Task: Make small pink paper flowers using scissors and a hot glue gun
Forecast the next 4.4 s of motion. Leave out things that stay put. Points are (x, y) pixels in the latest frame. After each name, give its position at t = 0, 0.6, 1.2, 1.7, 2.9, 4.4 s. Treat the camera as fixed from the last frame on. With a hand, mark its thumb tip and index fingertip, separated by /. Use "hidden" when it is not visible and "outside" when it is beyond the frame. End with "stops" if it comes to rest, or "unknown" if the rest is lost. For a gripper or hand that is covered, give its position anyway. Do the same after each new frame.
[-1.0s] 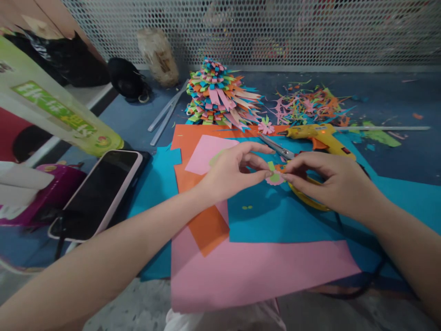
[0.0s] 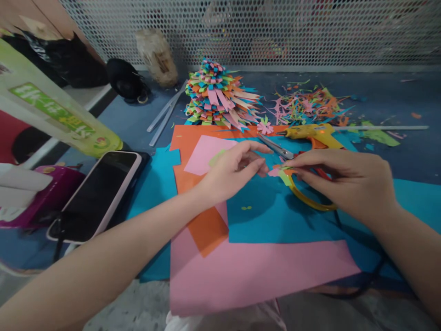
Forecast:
pink paper flower with green center and strips: (279, 172) (274, 171) (273, 170) (274, 170) (271, 169) (263, 157)
yellow hot glue gun: (318, 136) (318, 136) (318, 136) (327, 136) hidden (387, 90)
left hand: (264, 161)/(269, 155) (277, 169)/(273, 157) (281, 171)/(268, 159) (281, 171)/(268, 160) (271, 166)/(267, 161) (271, 160)/(256, 155)
right hand: (292, 166)/(283, 168) (294, 160)/(288, 142) (313, 148)/(355, 143) (310, 143)/(330, 154) unknown

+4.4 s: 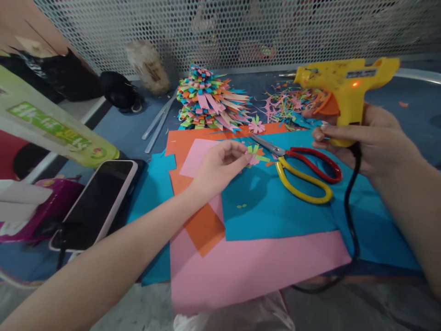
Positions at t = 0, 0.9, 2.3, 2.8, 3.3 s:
pink paper flower with green center and strips: (254, 155) (245, 147) stops
yellow hot glue gun: (346, 86) (335, 114) (321, 131) stops
left hand: (261, 158)/(247, 154) (248, 143)/(238, 150) stops
right hand: (313, 132)/(320, 109) (320, 138)/(312, 148) (309, 155)/(308, 156) (310, 154)/(312, 157) (310, 156)/(312, 157)

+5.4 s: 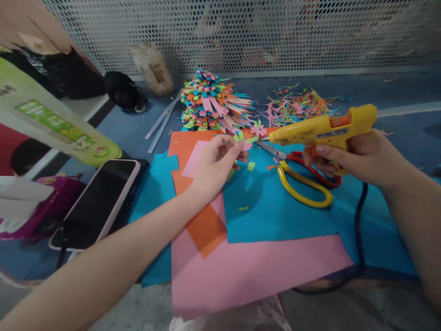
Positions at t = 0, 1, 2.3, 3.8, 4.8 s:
pink paper flower with green center and strips: (243, 142) (245, 144) (264, 161) (267, 163) (273, 170)
yellow hot glue gun: (327, 131) (325, 132) (320, 140) stops
left hand: (246, 140)/(235, 148) (243, 142)/(238, 149) (274, 159)/(256, 163) (271, 163)/(257, 168) (273, 171)/(263, 172)
right hand: (313, 150)/(312, 159) (321, 127)/(321, 150) (290, 168)/(282, 171) (290, 171)/(285, 172) (286, 178)/(282, 180)

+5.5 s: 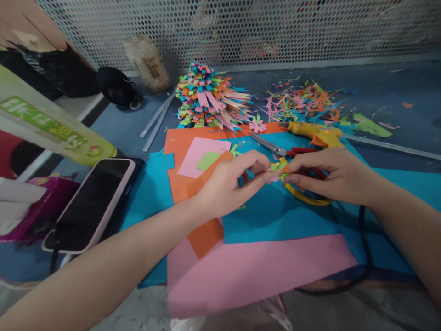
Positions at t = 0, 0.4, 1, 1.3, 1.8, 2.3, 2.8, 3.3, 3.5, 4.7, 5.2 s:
pink paper flower with green center and strips: (277, 171) (278, 172) (277, 168) (276, 166) (281, 182) (281, 180) (276, 181) stops
left hand: (272, 176)/(269, 177) (271, 178)/(271, 179) (272, 172)/(267, 174) (270, 168)/(266, 169) (272, 188)/(274, 198) (271, 191)/(269, 201) (273, 180)/(275, 163) (278, 185)/(281, 170) (277, 184)/(280, 167) (272, 182)/(282, 174) (270, 183)/(281, 175)
right hand: (283, 180)/(288, 184) (284, 180)/(292, 186) (287, 176)/(292, 183) (284, 177)/(284, 176) (288, 178)/(293, 184) (281, 184)/(287, 184) (280, 181)/(284, 181) (284, 181)/(281, 183) (285, 180)/(280, 182) (285, 181)/(279, 185) (284, 182)/(279, 187)

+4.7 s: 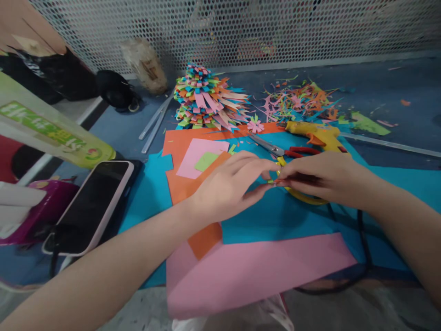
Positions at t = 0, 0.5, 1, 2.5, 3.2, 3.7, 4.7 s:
left hand: (269, 182)/(279, 174) (267, 183)/(278, 175) (269, 184)/(280, 170) (268, 170)/(262, 153) (268, 166)/(258, 151) (269, 158)/(261, 153) (276, 170)/(267, 158)
right hand: (283, 181)/(277, 185) (282, 182)/(277, 186) (282, 183)/(278, 185) (276, 180)/(287, 184) (277, 180)/(287, 183) (278, 178)/(292, 184) (278, 181)/(290, 185)

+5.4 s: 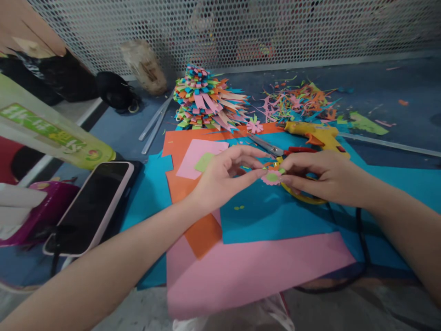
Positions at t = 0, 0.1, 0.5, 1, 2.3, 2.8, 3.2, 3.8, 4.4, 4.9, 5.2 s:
pink paper flower with green center and strips: (273, 176) (273, 176) (272, 175) (273, 173) (282, 156) (277, 166) (274, 171) (278, 158) (288, 140) (285, 143) (281, 152)
left hand: (272, 171)/(267, 159) (272, 172)/(268, 159) (273, 167)/(268, 161) (276, 164)/(269, 164) (270, 169)/(263, 159) (271, 180)/(264, 159) (268, 177)/(266, 171) (271, 172)/(266, 176) (270, 179)/(268, 179) (268, 181)/(266, 179) (268, 175)/(264, 176)
right hand: (276, 181)/(287, 185) (276, 181)/(287, 184) (275, 184)/(289, 185) (276, 180)/(287, 182) (284, 162)/(290, 167) (281, 172)/(289, 175) (277, 177)/(285, 180) (279, 164)/(285, 167) (290, 146)/(299, 154) (285, 150)/(297, 157) (281, 158)/(290, 164)

